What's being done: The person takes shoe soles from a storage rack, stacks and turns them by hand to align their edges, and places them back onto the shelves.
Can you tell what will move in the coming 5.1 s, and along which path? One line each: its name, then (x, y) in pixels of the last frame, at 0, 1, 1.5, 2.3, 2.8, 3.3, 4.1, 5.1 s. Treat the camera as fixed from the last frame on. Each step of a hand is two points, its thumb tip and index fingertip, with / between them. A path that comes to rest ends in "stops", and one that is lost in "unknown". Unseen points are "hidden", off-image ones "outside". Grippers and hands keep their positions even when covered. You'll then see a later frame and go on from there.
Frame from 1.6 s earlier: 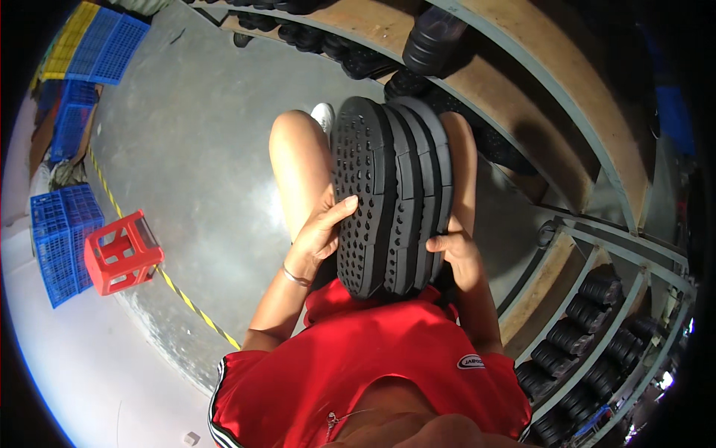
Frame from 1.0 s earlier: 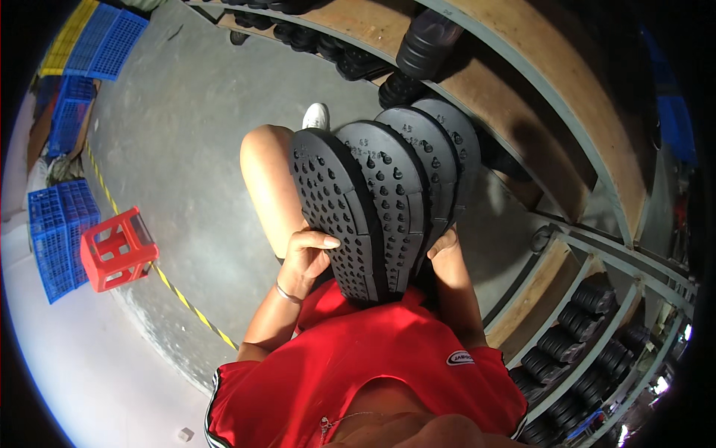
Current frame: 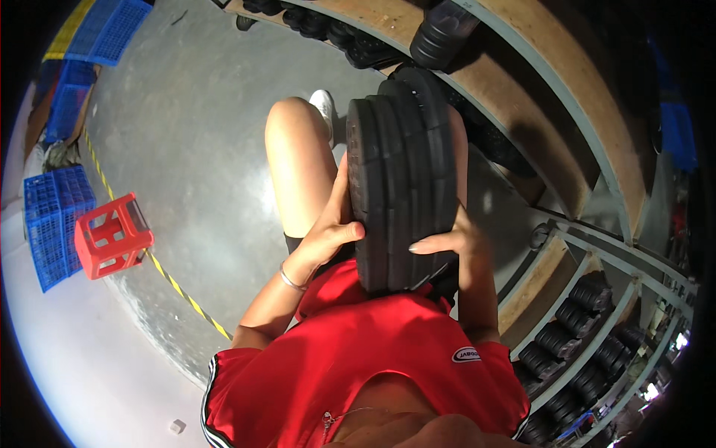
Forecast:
stack of black shoe soles: (401, 185) (455, 184) (410, 190) (399, 195) (408, 191) (406, 171) (383, 189) (427, 200)
left hand: (367, 222)/(351, 155) (450, 284)/(399, 178) (372, 217)/(389, 157) (349, 194)/(383, 172) (395, 183)/(395, 160) (359, 217)/(377, 129) (306, 186)/(298, 138) (421, 215)/(413, 115)
right hand: (421, 249)/(409, 183) (448, 245)/(447, 177) (425, 234)/(440, 149) (440, 210)/(431, 187) (441, 199)/(419, 173) (465, 197)/(468, 134) (443, 194)/(461, 152) (400, 232)/(479, 206)

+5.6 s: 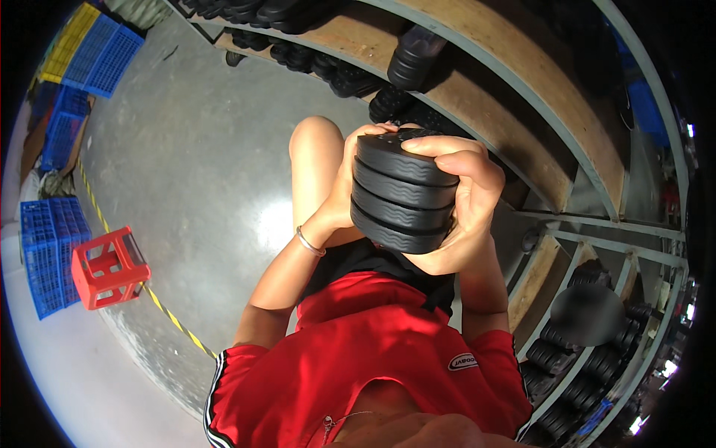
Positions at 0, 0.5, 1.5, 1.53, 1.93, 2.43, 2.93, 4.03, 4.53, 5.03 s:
stack of black shoe soles: (404, 190) (387, 148) (390, 151) (408, 151) (501, 302) (465, 423) (485, 415) hidden hidden (531, 373)
stack of black shoe soles: (415, 59) (415, 59) (415, 59) (415, 59) (415, 59) (415, 59) (415, 59) (413, 54) (415, 121) (405, 212)
right hand: (379, 218)/(439, 157) (390, 229)/(464, 112) (369, 232)/(433, 158) (374, 228)/(432, 163) (499, 315)/(498, 295) (475, 436)/(477, 427) (485, 428)/(482, 423) (427, 44)/(416, 57) (463, 139)/(435, 133) (440, 241)/(426, 224)

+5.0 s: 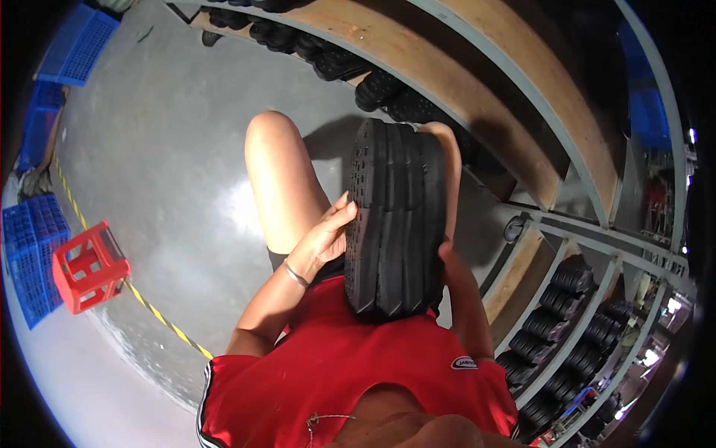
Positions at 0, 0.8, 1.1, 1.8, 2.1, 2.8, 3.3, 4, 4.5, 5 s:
stack of black shoe soles: (395, 215) (409, 218) (403, 218) (414, 219) (389, 209) (385, 206) (377, 197) (359, 196) (381, 200) (375, 196)
left hand: (352, 204)/(371, 193) (343, 241)/(358, 209) (345, 242)/(353, 205) (376, 243)/(356, 189) (364, 231)/(376, 197) (345, 220)/(369, 207) (355, 216)/(365, 187) (311, 221)/(291, 163) (319, 214)/(304, 153) (328, 210)/(316, 161)
right hand: (430, 246)/(414, 224) (425, 278)/(418, 219) (424, 278)/(416, 211) (428, 267)/(416, 207) (406, 264)/(417, 187) (431, 227)/(411, 213) (408, 240)/(392, 202) (417, 218)/(423, 153) (478, 202)/(468, 158) (425, 209)/(453, 159)

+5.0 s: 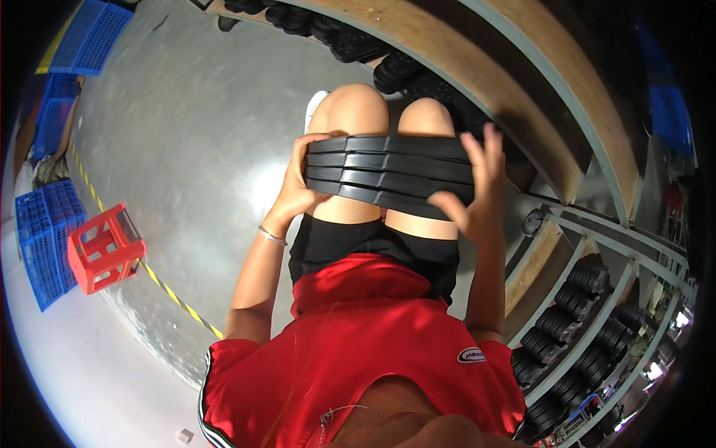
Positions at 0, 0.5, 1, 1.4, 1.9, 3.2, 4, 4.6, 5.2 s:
stack of black shoe soles: (388, 174) (383, 213) (374, 213) (392, 213) (395, 216) (434, 172) (411, 170) (419, 169) (525, 275)
left hand: (342, 188)/(329, 138) (399, 230)/(350, 104) (387, 219)/(351, 129) (395, 219)/(362, 138) (401, 238)/(369, 149) (438, 165)/(376, 70) (416, 101)/(411, 116) (412, 124)/(377, 111) (452, 256)/(497, 170)
right hand: (441, 189)/(470, 137) (416, 188)/(452, 121) (403, 249)/(461, 160) (401, 254)/(440, 213) (409, 241)/(418, 226) (438, 211)/(448, 139) (435, 124)/(410, 129) (443, 140)/(413, 138) (455, 223)/(475, 187)

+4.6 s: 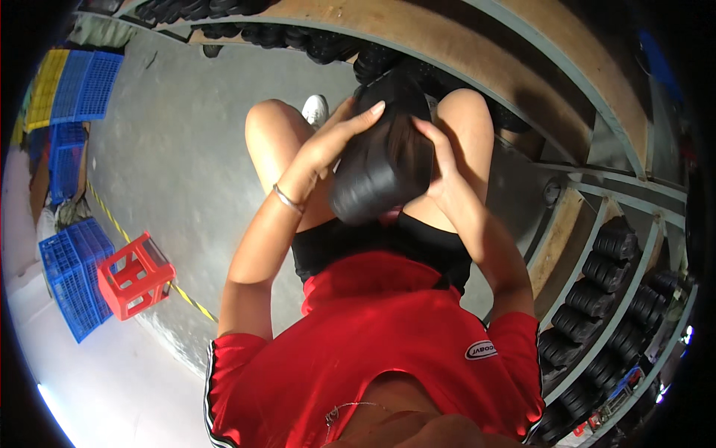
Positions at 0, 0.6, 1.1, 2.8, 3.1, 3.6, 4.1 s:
stack of black shoe soles: (383, 151) (468, 212) (503, 313) (504, 399) stops
left hand: (376, 109)/(351, 104) (435, 237)/(458, 134) (499, 303)/(527, 275) (400, 186)/(411, 194) (444, 210)/(452, 218) (608, 222)/(605, 211) (610, 225)/(613, 221)
right hand: (418, 118)/(388, 123) (435, 201)/(447, 159) (497, 332)/(498, 319) (514, 343)/(517, 339) (501, 324)/(499, 314) (523, 367)/(515, 368) (534, 353)/(524, 368)

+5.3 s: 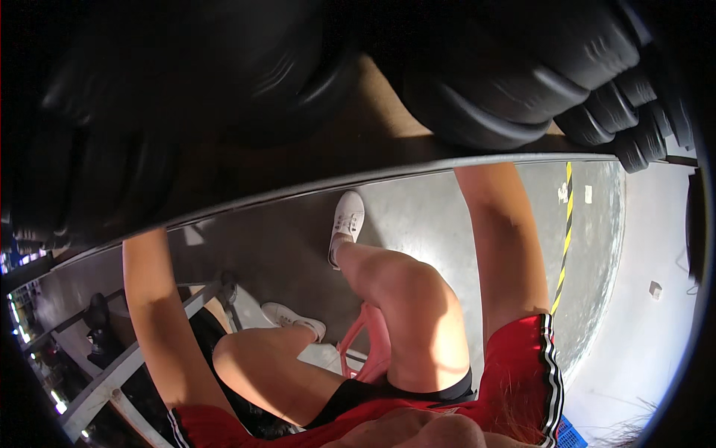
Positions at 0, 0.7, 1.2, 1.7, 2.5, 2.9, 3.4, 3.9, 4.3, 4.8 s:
stack of black shoe soles: (501, 122) (501, 122) (475, 73) hidden hidden hidden hidden hidden hidden hidden
left hand: (166, 164)/(153, 154) (423, 178)/(403, 112) (488, 90)/(467, 56) (423, 27)/(398, 9) (244, 73)/(193, 82) (220, 85)/(182, 91) (215, 113)/(195, 104) (243, 165)/(237, 152) (242, 380)/(238, 371) (272, 417)/(242, 423)
right hand: (406, 76)/(438, 48) (534, 161)/(548, 139) (557, 94)/(530, 68) (457, 30)/(502, 18) (292, 78)/(287, 52) (319, 114)/(305, 86) (289, 104)/(279, 80) (265, 120)/(255, 102) (248, 287)/(230, 282) (298, 327)/(290, 321)

